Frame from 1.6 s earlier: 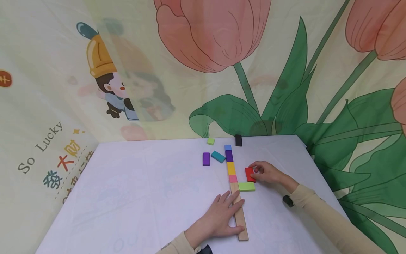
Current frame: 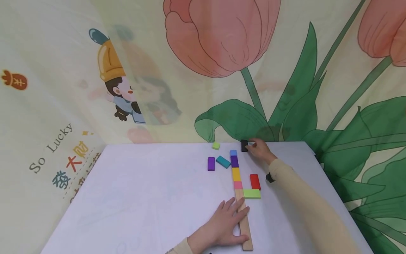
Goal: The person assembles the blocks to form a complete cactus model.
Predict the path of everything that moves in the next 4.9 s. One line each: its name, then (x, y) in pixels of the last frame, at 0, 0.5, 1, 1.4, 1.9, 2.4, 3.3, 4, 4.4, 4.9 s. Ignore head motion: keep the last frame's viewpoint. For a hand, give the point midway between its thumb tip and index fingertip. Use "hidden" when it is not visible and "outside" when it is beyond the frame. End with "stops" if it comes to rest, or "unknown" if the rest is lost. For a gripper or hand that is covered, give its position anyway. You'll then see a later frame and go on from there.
black rectangular block: (244, 145) (245, 147) (249, 153) (253, 165) (252, 167) stops
right hand: (248, 144) (245, 145) (248, 151) (252, 162) (251, 165) (251, 165) (234, 154) stops

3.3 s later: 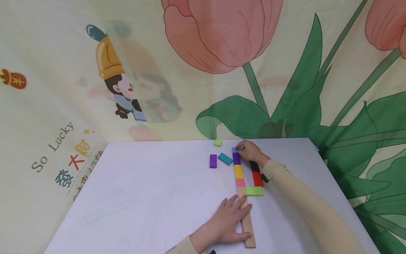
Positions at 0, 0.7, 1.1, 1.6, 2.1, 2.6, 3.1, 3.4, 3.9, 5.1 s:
right hand: (236, 150) (236, 151) (236, 151) (235, 150) (235, 151) (235, 152) (238, 152) (248, 164) (255, 174) (255, 173)

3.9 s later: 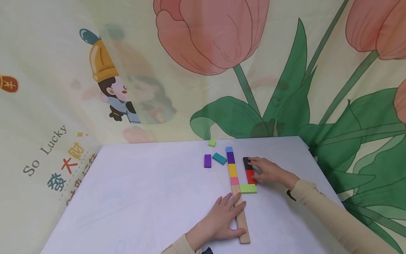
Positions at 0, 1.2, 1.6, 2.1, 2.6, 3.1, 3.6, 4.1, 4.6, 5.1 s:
purple rectangular block: (207, 161) (208, 163) (212, 170) (221, 177) stops
teal rectangular block: (219, 159) (219, 159) (219, 159) (219, 159) (219, 159) (220, 158) (220, 157) (220, 156) (214, 164) (214, 167)
left hand: (247, 218) (206, 161) (211, 171) (221, 179) (222, 178) (218, 161) (219, 159) (217, 153) (213, 160) (213, 163)

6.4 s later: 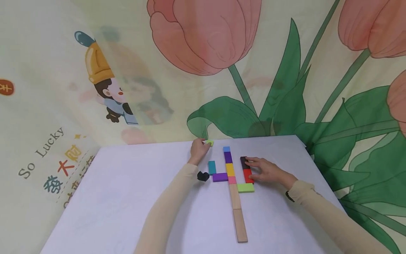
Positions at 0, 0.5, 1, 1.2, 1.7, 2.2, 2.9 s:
small lime green square block: (209, 143) (210, 142) (210, 154) (210, 157) stops
left hand: (207, 143) (210, 142) (209, 151) (209, 155) stops

